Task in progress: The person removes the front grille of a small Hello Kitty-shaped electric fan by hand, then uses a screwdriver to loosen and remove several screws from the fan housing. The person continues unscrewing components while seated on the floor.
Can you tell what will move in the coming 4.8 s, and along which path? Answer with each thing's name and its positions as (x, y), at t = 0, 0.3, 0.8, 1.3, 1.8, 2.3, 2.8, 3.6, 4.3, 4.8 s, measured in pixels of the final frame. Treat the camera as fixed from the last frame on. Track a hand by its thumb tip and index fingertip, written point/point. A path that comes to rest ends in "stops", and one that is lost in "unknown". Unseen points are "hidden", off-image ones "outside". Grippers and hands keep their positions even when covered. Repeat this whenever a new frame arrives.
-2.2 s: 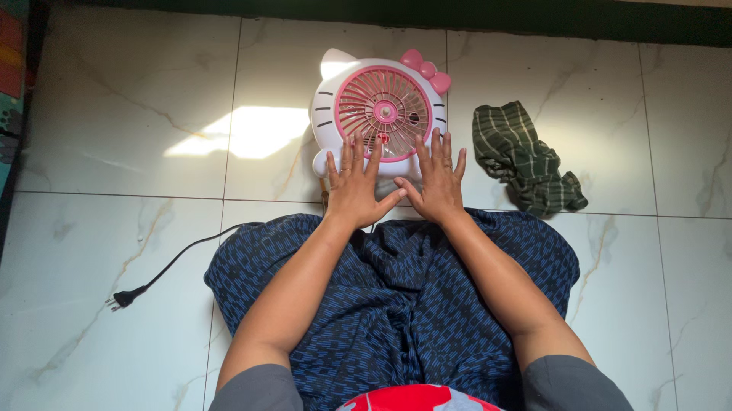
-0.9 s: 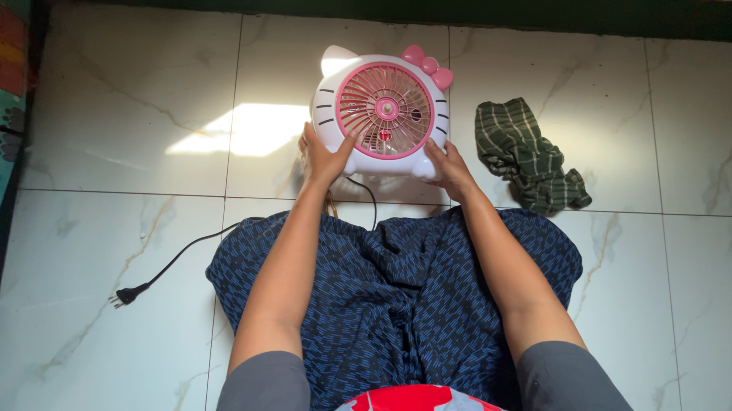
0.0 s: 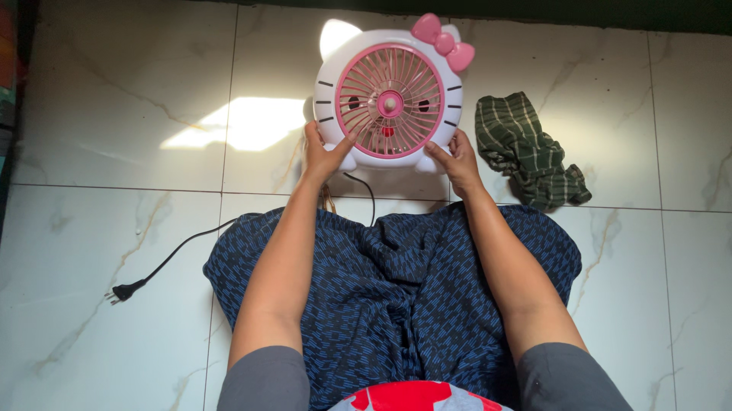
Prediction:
white Hello Kitty electric fan: (388, 100) (392, 101) (395, 104) (394, 108) (396, 103) (401, 102) stops
round pink fan grille: (390, 103) (390, 113) (395, 136) (391, 140) (396, 137) (413, 132) stops
left hand: (354, 136)/(324, 122) (355, 146)/(324, 124) (360, 151)/(324, 125) (363, 152)/(316, 120) (363, 135)/(330, 96) (377, 149)/(347, 114) (376, 152)/(348, 115) (393, 142)/(346, 90) (394, 148)/(386, 106) (394, 148)/(388, 107)
right hand: (429, 145)/(439, 128) (428, 152)/(446, 126) (425, 164)/(460, 128) (426, 162)/(461, 127) (402, 162)/(412, 152) (413, 146)/(419, 150) (422, 141)/(412, 149) (418, 143)/(419, 153) (420, 140)/(410, 152) (417, 140)/(412, 151)

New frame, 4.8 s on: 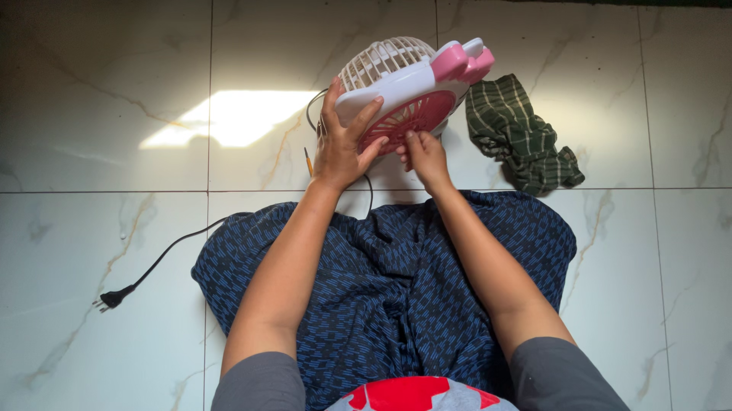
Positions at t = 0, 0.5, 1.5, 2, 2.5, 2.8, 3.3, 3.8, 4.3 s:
left hand: (386, 143)/(379, 100) (388, 144)/(380, 101) (388, 143)/(380, 101) (385, 140)/(378, 102) (378, 129)/(379, 102) (379, 131)/(381, 106) (376, 132)/(380, 105) (364, 129)/(328, 77) (359, 126)/(345, 82)
right hand: (410, 133)/(405, 144) (413, 130)/(401, 139) (411, 129)/(411, 132) (410, 130)/(420, 116) (411, 149)/(408, 140) (423, 136)/(425, 126) (406, 133)/(415, 134) (419, 132)/(422, 132) (411, 120)/(416, 114)

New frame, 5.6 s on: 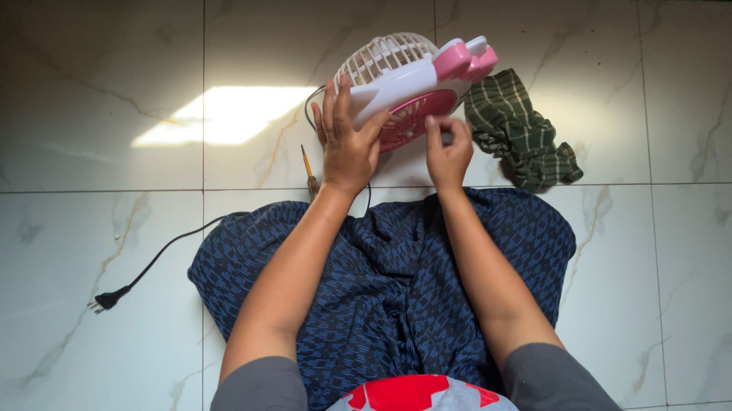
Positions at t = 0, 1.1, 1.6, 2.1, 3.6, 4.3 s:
round pink fan grille: (413, 120) (413, 119) (416, 126) (422, 118) (427, 122) (416, 112)
left hand: (380, 131)/(387, 118) (374, 135)/(390, 119) (377, 124)/(369, 96) (389, 137)/(388, 110) (379, 147)/(390, 116) (384, 130)/(373, 102)
right hand: (431, 120)/(433, 127) (418, 112)/(421, 112) (424, 120)/(427, 116) (427, 120)/(429, 120) (407, 135)/(439, 110) (393, 146)/(427, 107)

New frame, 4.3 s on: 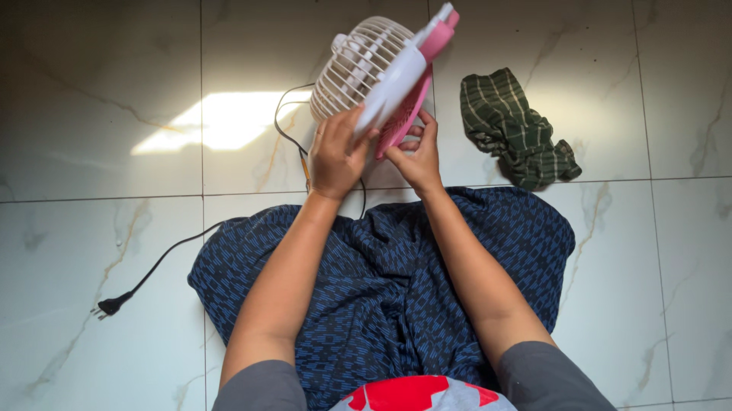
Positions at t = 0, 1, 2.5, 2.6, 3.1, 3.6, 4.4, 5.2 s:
white Hello Kitty electric fan: (375, 82) (346, 86) (348, 86) (348, 86) (342, 90) (339, 93) (355, 107) (362, 109)
round pink fan grille: (405, 113) (456, 83) (437, 84) stops
amber-handled screwdriver: (307, 177) (307, 177) (276, 172) (278, 167) (450, 42) (404, 87) (350, 201) (367, 154)
left hand: (374, 132)/(361, 106) (299, 104)/(283, 84) (275, 152)/(265, 154) (286, 145)/(280, 149) (323, 131)/(323, 132) (308, 98)/(296, 82) (300, 106)/(314, 96) (320, 131)/(306, 85)
right hand: (386, 149)/(418, 109) (473, 109)/(474, 97) (310, 204)/(296, 162) (326, 213)/(308, 168) (415, 71)/(447, 35) (375, 122)/(403, 108) (335, 203)/(337, 188) (388, 168)/(395, 150)

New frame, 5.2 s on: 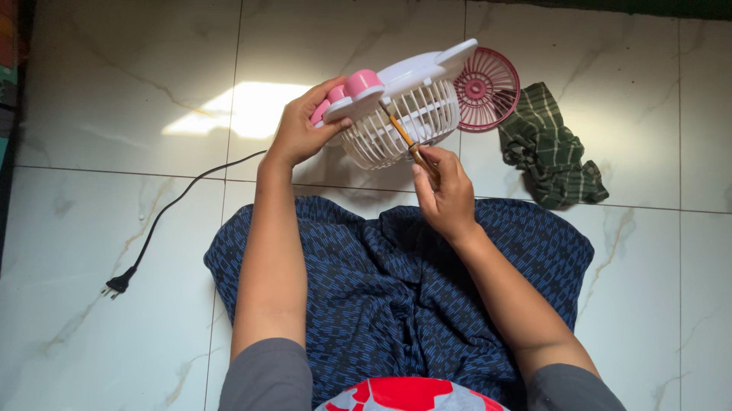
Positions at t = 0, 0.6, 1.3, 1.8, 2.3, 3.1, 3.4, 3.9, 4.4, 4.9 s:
amber-handled screwdriver: (413, 148) (405, 142) (396, 148) (400, 146) (402, 143) (405, 147) (404, 149) (408, 152) (404, 150) (400, 152)
left hand: (353, 125)/(345, 79) (364, 114)/(349, 76) (366, 112)/(349, 77) (358, 109)/(353, 81) (359, 109)/(353, 80) (398, 151)/(388, 161) (405, 142)/(408, 154) (400, 142)/(411, 141) (396, 134)/(411, 134) (387, 123)/(391, 120)
right hand: (418, 168)/(426, 151) (411, 160)/(409, 146) (414, 163)/(405, 154) (405, 168)/(408, 148) (407, 163)/(407, 149) (411, 169)/(407, 158) (411, 173)/(418, 151) (415, 170)/(424, 166) (420, 176)/(395, 183) (402, 182)/(419, 177)

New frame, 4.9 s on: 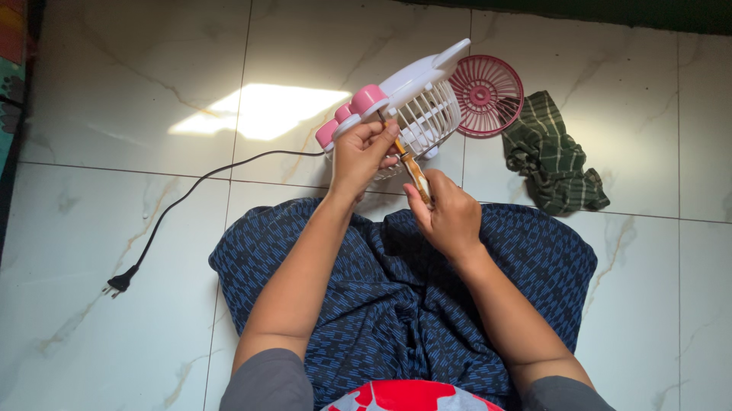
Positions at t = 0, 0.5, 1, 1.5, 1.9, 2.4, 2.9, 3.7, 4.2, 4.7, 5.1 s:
left hand: (393, 129)/(397, 125) (387, 123)/(396, 115) (393, 126)/(397, 126) (389, 127)/(402, 121) (388, 126)/(396, 118) (382, 125)/(391, 114) (379, 123)/(384, 119) (356, 96)/(358, 68) (399, 138)/(393, 140) (388, 144)/(397, 142) (392, 135)/(399, 132)
right hand: (407, 188)/(424, 183) (399, 187)/(411, 175) (398, 184)/(415, 173) (410, 183)/(399, 182) (401, 186)/(420, 168) (396, 184)/(399, 176) (410, 169)/(391, 170) (406, 170)/(416, 152) (402, 173)/(399, 157) (413, 175)/(392, 180) (388, 187)/(413, 171)

